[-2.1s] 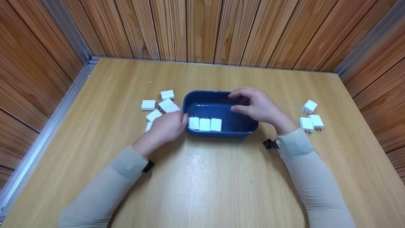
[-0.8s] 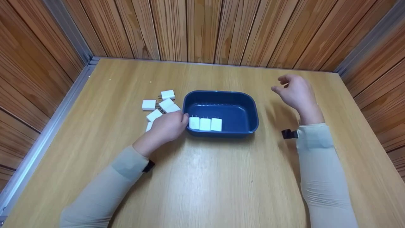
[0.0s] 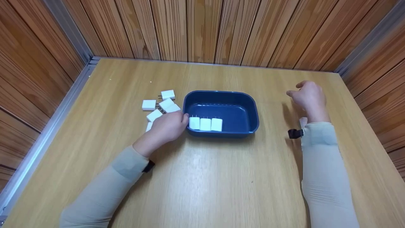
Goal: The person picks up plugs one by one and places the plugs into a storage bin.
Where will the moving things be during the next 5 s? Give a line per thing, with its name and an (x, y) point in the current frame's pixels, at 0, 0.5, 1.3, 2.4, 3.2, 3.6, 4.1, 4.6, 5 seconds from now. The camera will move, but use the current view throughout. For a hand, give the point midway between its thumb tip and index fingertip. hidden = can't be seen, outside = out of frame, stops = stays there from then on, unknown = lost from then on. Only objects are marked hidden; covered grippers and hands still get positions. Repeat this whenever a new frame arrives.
white plug adapter: hidden hidden hidden hidden (303, 96) (296, 93) (285, 87) (273, 85) (265, 86)
right hand: (295, 90) (301, 94) (306, 107) (307, 109) (306, 103) (299, 95) (286, 87) (273, 83) (265, 85)

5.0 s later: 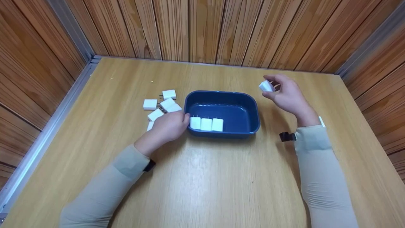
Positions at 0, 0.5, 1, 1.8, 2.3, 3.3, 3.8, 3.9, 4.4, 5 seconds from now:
white plug adapter: (266, 87) (257, 91) (250, 97) (242, 106) (238, 112) (234, 119) (233, 122) (233, 122) (232, 125) (230, 124)
right hand: (266, 85) (258, 90) (250, 98) (242, 108) (239, 113) (236, 120) (237, 122) (237, 122) (236, 124) (231, 122)

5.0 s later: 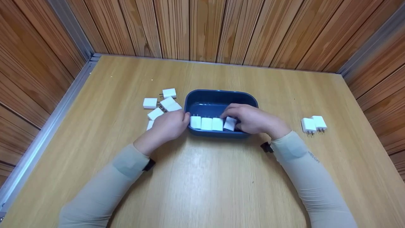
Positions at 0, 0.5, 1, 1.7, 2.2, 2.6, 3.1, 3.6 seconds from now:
right hand: (232, 121) (230, 122) (232, 115) (251, 96) (268, 95) (285, 99) (298, 100) (312, 107)

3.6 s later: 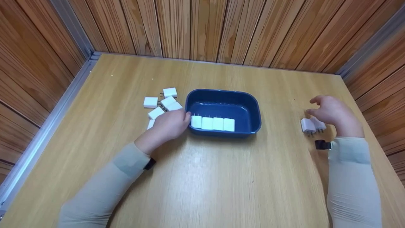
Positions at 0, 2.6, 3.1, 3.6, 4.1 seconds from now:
white plug adapter: (319, 124) (317, 119) (311, 110) (302, 103) (289, 99)
right hand: (311, 107) (321, 119) (312, 111) (303, 104) (291, 98)

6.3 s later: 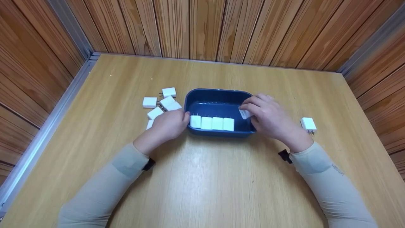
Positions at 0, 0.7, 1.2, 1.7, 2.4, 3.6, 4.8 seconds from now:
white plug adapter: (246, 113) (240, 117) (240, 119) (241, 122) (241, 123) (240, 123) (239, 126)
right hand: (248, 113) (243, 119) (243, 120) (244, 122) (244, 124) (242, 125) (253, 105)

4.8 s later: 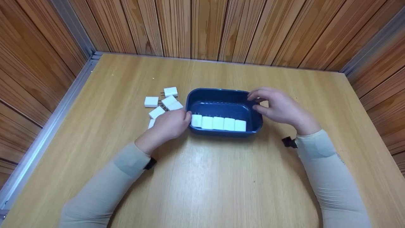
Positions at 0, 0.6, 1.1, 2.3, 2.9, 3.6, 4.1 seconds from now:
right hand: (255, 105) (285, 102) (299, 110) (307, 124) (308, 128) (309, 126) (305, 124)

